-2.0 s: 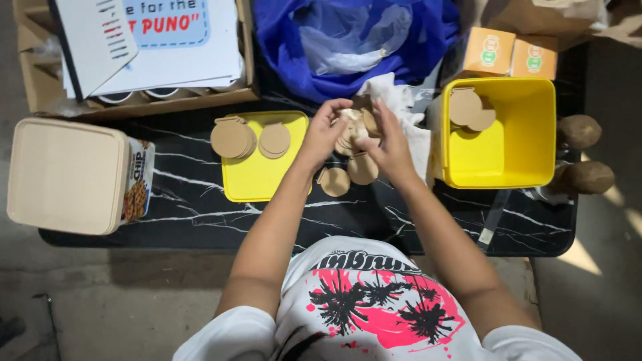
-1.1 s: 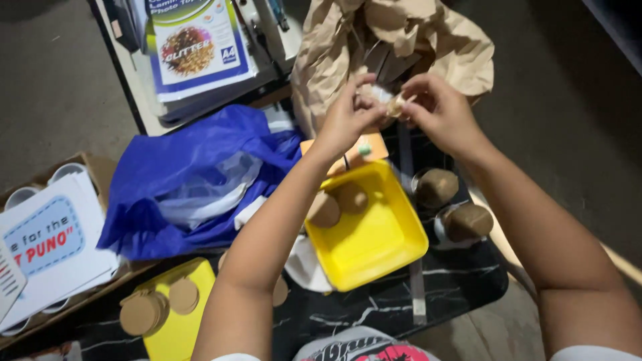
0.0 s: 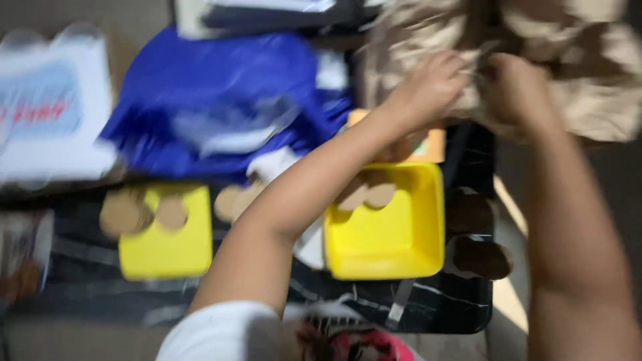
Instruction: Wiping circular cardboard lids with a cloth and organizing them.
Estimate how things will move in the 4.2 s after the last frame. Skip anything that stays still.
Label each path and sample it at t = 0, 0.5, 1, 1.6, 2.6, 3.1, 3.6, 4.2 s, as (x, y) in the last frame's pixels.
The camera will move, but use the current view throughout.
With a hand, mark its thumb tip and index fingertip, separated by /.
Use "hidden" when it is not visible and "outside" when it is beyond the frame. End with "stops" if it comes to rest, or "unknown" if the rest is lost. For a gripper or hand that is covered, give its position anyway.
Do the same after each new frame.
white cloth: (306, 236) (306, 236) (305, 219) (252, 257) (237, 297) (210, 314) stops
stack of small cardboard lids: (172, 213) (172, 213) (172, 213) (172, 213) (172, 213) (208, 246) (215, 260) (219, 253)
round cardboard lid: (229, 282) (229, 282) (263, 279) hidden (207, 244) hidden hidden hidden
left hand: (457, 92)/(462, 81) (260, 212)/(258, 201) (290, 276)/(277, 243) (310, 247)/(317, 229) (227, 242)/(236, 235) (233, 249)/(229, 245) (210, 252)/(235, 240) (228, 251)/(232, 231)
right hand: (492, 87)/(495, 63) (448, 254)/(446, 224) (319, 246)/(324, 228) (294, 238)/(297, 230) (295, 221)/(300, 206) (217, 247)/(207, 219) (230, 245)/(226, 231) (248, 236)/(252, 230)

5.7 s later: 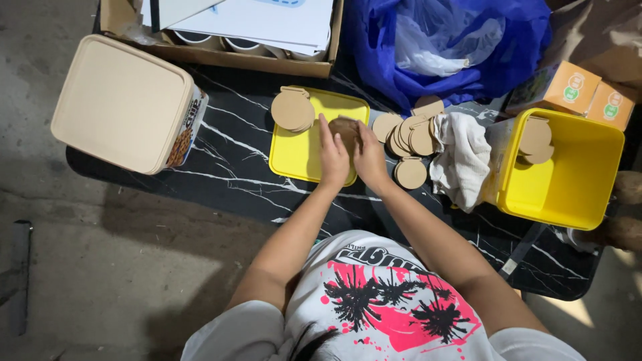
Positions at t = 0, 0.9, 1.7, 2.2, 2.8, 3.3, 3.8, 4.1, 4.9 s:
white cloth: (460, 158) (460, 158) (504, 152) (524, 160) (489, 168) (509, 169) (508, 170) (512, 171) (523, 166)
stack of small cardboard lids: (344, 134) (353, 129) (371, 119) stops
round cardboard lid: (410, 173) (410, 173) (445, 174) (433, 177) (417, 151) (439, 143) (462, 153) (460, 148) (465, 138)
left hand: (340, 135)/(325, 114) (347, 134)/(338, 110) (426, 201)/(421, 168) (413, 180)/(406, 161) (391, 144)/(392, 147) (401, 141)/(410, 135) (444, 151)/(451, 138) (447, 150)/(447, 141) (434, 130)/(429, 127)
right hand: (358, 140)/(360, 120) (363, 133)/(367, 120) (472, 148)/(481, 142) (481, 142)/(485, 140) (405, 184)/(414, 174) (482, 153)/(480, 147) (478, 131)/(473, 131) (469, 128)/(471, 127) (483, 127)/(471, 114)

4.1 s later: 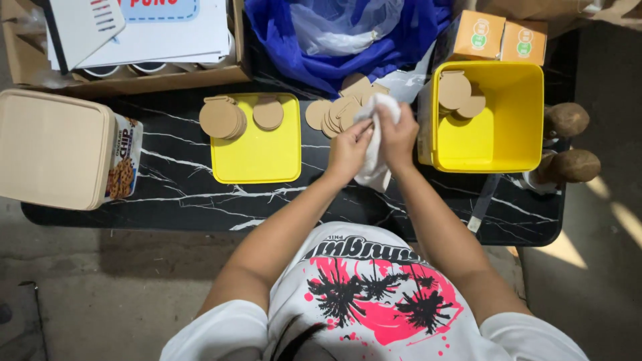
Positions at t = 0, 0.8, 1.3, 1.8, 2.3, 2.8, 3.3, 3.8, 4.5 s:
white cloth: (375, 140) (368, 134) (381, 132) (412, 142) (419, 133) (405, 143) (386, 153) (379, 153) (373, 109)
round cardboard lid: (367, 126) (366, 116) (366, 109) (273, 116) (274, 111) (268, 117) stops
round cardboard lid: (353, 161) (353, 161) (353, 161) (353, 161) (353, 161) (351, 156) (332, 142) (311, 100) (349, 124)
left hand: (370, 130)/(370, 121) (357, 113)/(356, 112) (367, 114)/(366, 120) (273, 116)/(264, 101) (298, 121)/(269, 101) (357, 173)/(341, 142) (327, 136)/(326, 141) (308, 109)/(304, 104) (367, 130)/(367, 120)
right hand: (382, 104)/(388, 103) (385, 101)/(379, 91) (393, 91)/(394, 88) (426, 106)/(436, 98) (441, 103)/(450, 94) (419, 118)/(425, 105) (350, 179)/(350, 160) (362, 165)/(361, 144) (369, 110)/(378, 95)

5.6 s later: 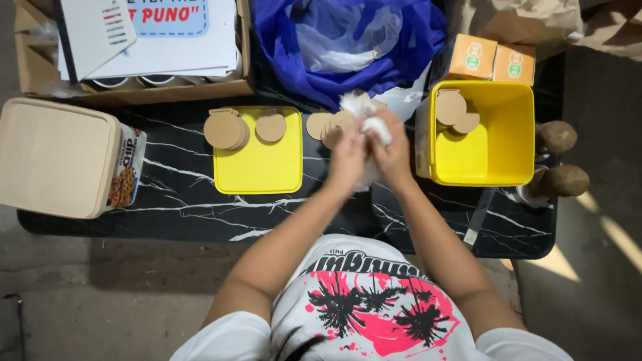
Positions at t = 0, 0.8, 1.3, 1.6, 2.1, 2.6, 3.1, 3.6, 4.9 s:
white cloth: (369, 125) (426, 140) (418, 146) (418, 140) (377, 153) (379, 162) (378, 161) (376, 138) (379, 151)
round cardboard lid: hidden (301, 142) (275, 123) stops
round cardboard lid: (349, 164) (349, 164) (349, 164) (349, 164) (354, 161) (350, 159) (329, 147) hidden (365, 125)
left hand: (361, 133)/(364, 117) (294, 137)/(293, 132) (280, 133)/(276, 135) (339, 165)/(329, 151) (361, 175)/(355, 151) (352, 162)/(346, 142) (319, 142)/(321, 140) (351, 140)/(361, 138) (369, 133)/(359, 109)
right hand: (365, 135)/(370, 122) (440, 114)/(450, 99) (436, 119)/(446, 107) (426, 127)/(437, 109) (375, 160)/(382, 139) (365, 162)/(374, 144) (351, 179)/(344, 159) (365, 145)/(371, 128) (398, 114)/(401, 103)

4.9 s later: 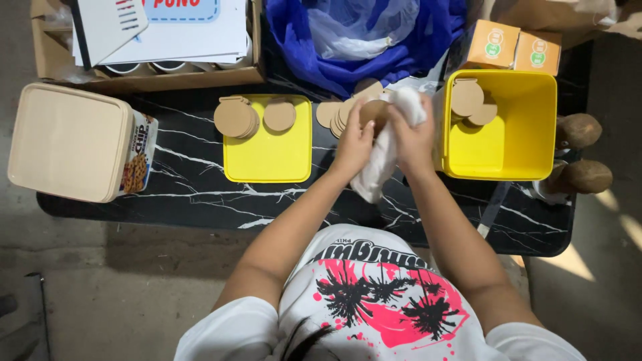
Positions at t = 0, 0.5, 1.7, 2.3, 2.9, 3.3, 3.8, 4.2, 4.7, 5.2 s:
white cloth: (388, 142) (397, 137) (426, 151) (424, 152) (391, 174) (391, 173) (393, 174) (394, 174) (390, 131) (391, 133)
round cardboard lid: (374, 115) (375, 123) (289, 103) (282, 111) stops
round cardboard lid: hidden hidden (360, 152) (360, 152) (366, 152) (361, 145) (343, 136) (327, 130) (372, 122) hidden
left hand: (378, 123)/(369, 98) (386, 136)/(389, 127) (287, 84)/(287, 80) (349, 152)/(344, 138) (371, 168)/(360, 135) (368, 160)/(359, 131) (349, 142)/(346, 134) (319, 123)/(325, 122) (370, 139)/(373, 135) (373, 153)/(374, 151)
right hand: (408, 103)/(412, 92) (402, 110)/(400, 88) (436, 120)/(436, 107) (439, 123)/(446, 107) (391, 156)/(395, 143) (378, 190)/(374, 170) (371, 194)/(368, 173) (370, 192)/(368, 173) (387, 146)/(394, 117) (384, 126)/(394, 114)

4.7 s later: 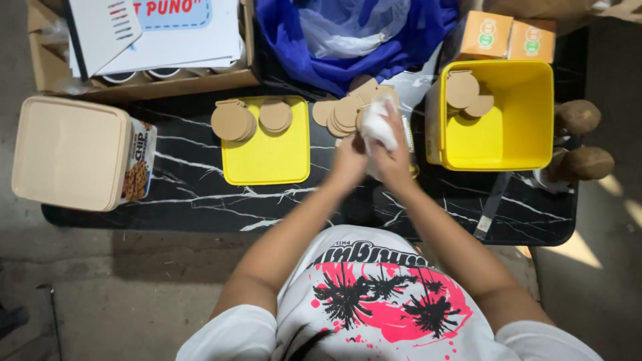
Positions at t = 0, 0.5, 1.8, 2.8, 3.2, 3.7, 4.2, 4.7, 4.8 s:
white cloth: (379, 128) (380, 130) (363, 143) (426, 144) (408, 152) (395, 172) (378, 173) (382, 168) (378, 167)
round cardboard lid: (362, 120) hidden (355, 124) (287, 114) (277, 117) stops
round cardboard lid: (353, 150) (353, 150) (353, 150) (353, 150) (357, 148) (334, 140) (339, 147) (347, 148) (322, 138)
left hand: (362, 138)/(365, 134) (365, 151)/(366, 150) (347, 129)/(355, 144) (284, 114)/(277, 109) (365, 166)/(363, 145) (334, 145)/(335, 124) (342, 138)/(335, 127) (342, 136)/(338, 131) (325, 131)/(322, 126)
right hand: (377, 144)/(382, 115) (372, 123)/(382, 111) (366, 115)/(374, 103) (442, 117)/(455, 104) (427, 133)/(422, 125) (405, 145)/(396, 145) (367, 143)/(365, 137) (370, 161)/(368, 149) (367, 167)/(365, 155)

